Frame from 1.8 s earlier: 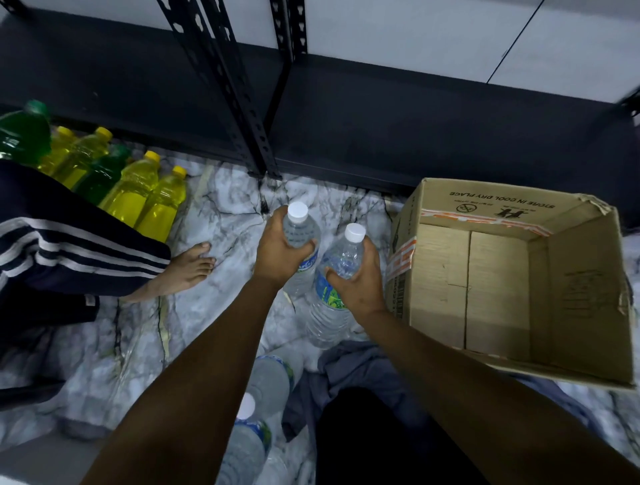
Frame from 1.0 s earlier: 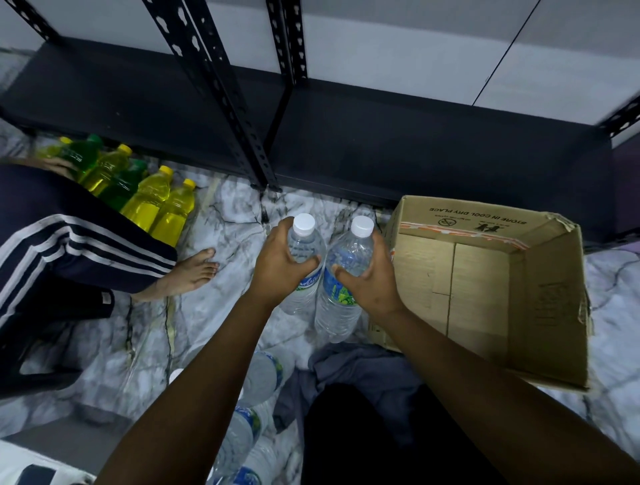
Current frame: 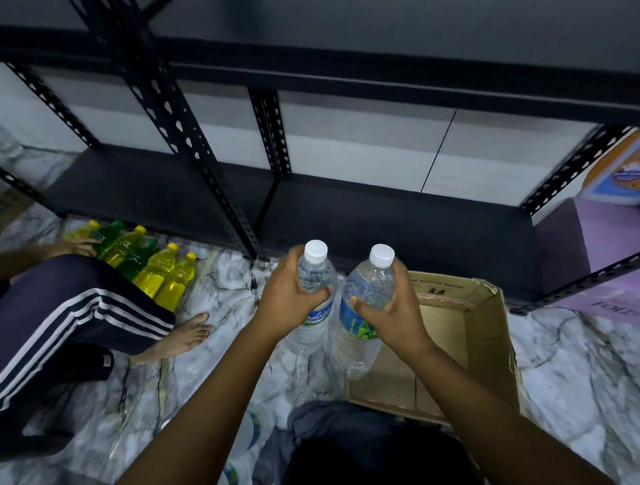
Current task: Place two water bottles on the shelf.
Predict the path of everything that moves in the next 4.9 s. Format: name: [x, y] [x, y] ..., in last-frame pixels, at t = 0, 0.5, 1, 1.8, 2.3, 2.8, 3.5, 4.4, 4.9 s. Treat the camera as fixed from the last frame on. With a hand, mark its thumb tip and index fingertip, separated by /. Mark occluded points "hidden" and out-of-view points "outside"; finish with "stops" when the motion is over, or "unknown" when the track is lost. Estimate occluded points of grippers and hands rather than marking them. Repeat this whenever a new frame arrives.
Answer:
clear water bottle with blue-green label: [313, 298] [368, 243] [432, 137] outside outside outside outside outside outside
clear water bottle with blue-green label: [364, 312] [435, 262] [551, 146] outside outside outside outside outside outside
left hand: [330, 288]/[313, 248] [391, 223]/[373, 173] [487, 79]/outside outside outside outside outside outside outside
right hand: [349, 302]/[376, 257] [415, 243]/[449, 179] [527, 101]/outside unknown

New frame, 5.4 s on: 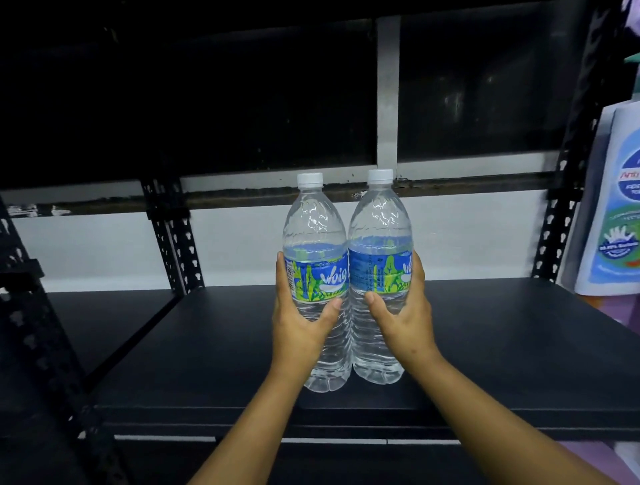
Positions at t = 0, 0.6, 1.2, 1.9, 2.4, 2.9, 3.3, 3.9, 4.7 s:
clear water bottle with blue-green label: [318, 284] [313, 273] [308, 261] [308, 250] [307, 246] [308, 241] stops
clear water bottle with blue-green label: [380, 279] [370, 268] [360, 256] [355, 247] [352, 244] [350, 239] stops
left hand: [342, 298]/[281, 251] [331, 289]/[280, 247] [325, 276]/[279, 238] [323, 261]/[281, 226] [324, 253]/[282, 222] [323, 249]/[283, 218] [323, 248]/[283, 218] [324, 247]/[285, 218] [320, 259]/[294, 230]
right hand: [363, 293]/[403, 246] [355, 282]/[397, 237] [345, 270]/[384, 230] [341, 259]/[379, 223] [338, 253]/[375, 218] [336, 248]/[371, 214] [336, 247]/[371, 214] [335, 246]/[364, 215] [342, 255]/[359, 226]

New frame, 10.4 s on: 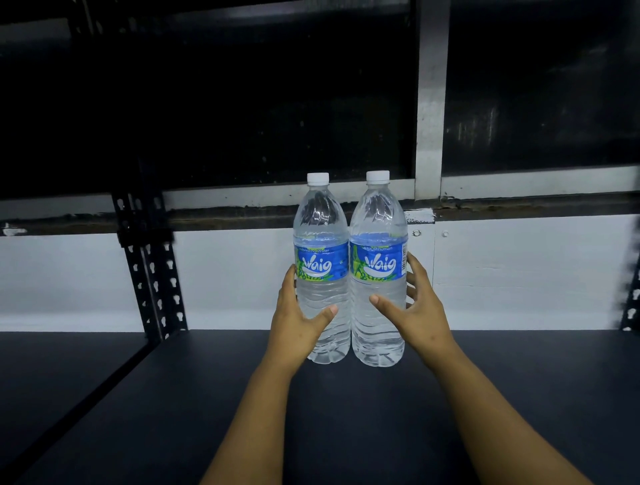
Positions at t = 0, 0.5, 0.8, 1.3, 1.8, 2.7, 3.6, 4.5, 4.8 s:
left hand: [338, 307]/[301, 263] [331, 304]/[303, 263] [332, 306]/[305, 264] [327, 346]/[316, 298] [347, 387]/[323, 351] outside/[337, 471] unknown
right hand: [372, 295]/[403, 249] [372, 295]/[403, 250] [371, 297]/[400, 251] [375, 325]/[396, 280] [384, 382]/[400, 346] outside/[462, 464] unknown

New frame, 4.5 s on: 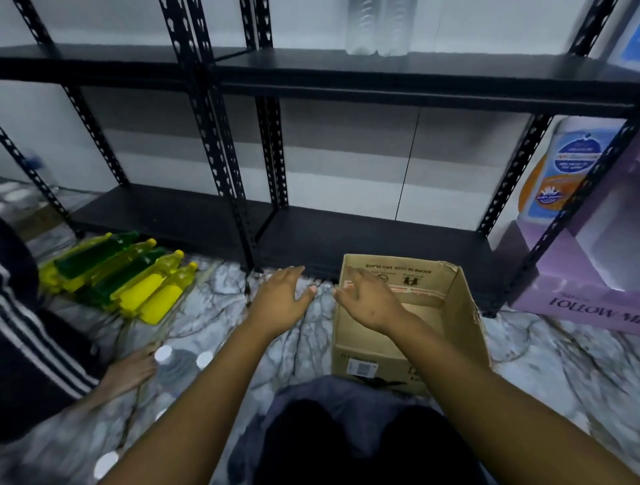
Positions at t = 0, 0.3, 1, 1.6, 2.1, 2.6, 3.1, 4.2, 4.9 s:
clear water bottle with blue-green label: [178, 370] [178, 370] [178, 370] [182, 365] [183, 364] [199, 350] [202, 345] [210, 327] [219, 331]
clear water bottle with blue-green label: [208, 362] [208, 362] [208, 362] [206, 358] [205, 350] [220, 338] [226, 331] [229, 311] [241, 318]
left hand: [317, 286]/[299, 265] [277, 322]/[261, 311] [191, 368]/[164, 341] [188, 368]/[176, 345] [190, 364]/[176, 342] [209, 342]/[196, 328] [212, 337]/[197, 326] [223, 325]/[208, 298] [232, 318]/[218, 300]
right hand: [334, 288]/[347, 264] [288, 319]/[300, 294] [202, 382]/[216, 348] [204, 372]/[218, 349] [206, 355]/[222, 341] [217, 344]/[237, 324] [221, 340]/[240, 314] [226, 331]/[247, 302] [236, 332]/[261, 303]

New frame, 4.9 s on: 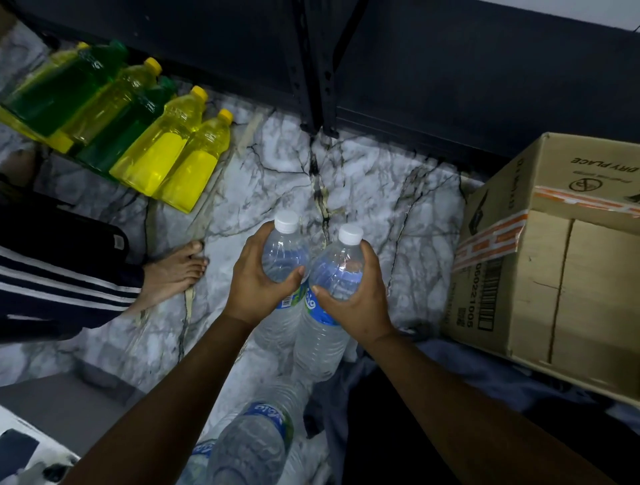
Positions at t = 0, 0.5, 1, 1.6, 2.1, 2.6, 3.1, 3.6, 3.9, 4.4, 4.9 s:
clear water bottle with blue-green label: [282, 282] [294, 272] [307, 241] [417, 182] outside hidden hidden hidden hidden hidden hidden
clear water bottle with blue-green label: [331, 302] [350, 289] [383, 255] [531, 198] outside hidden hidden hidden hidden hidden hidden
left hand: [304, 266]/[276, 222] [316, 248]/[295, 203] [337, 210]/[308, 155] [465, 128]/[422, 20] outside unknown
right hand: [312, 289]/[354, 237] [333, 262]/[369, 217] [362, 223]/[406, 166] [501, 147]/[551, 64] unknown

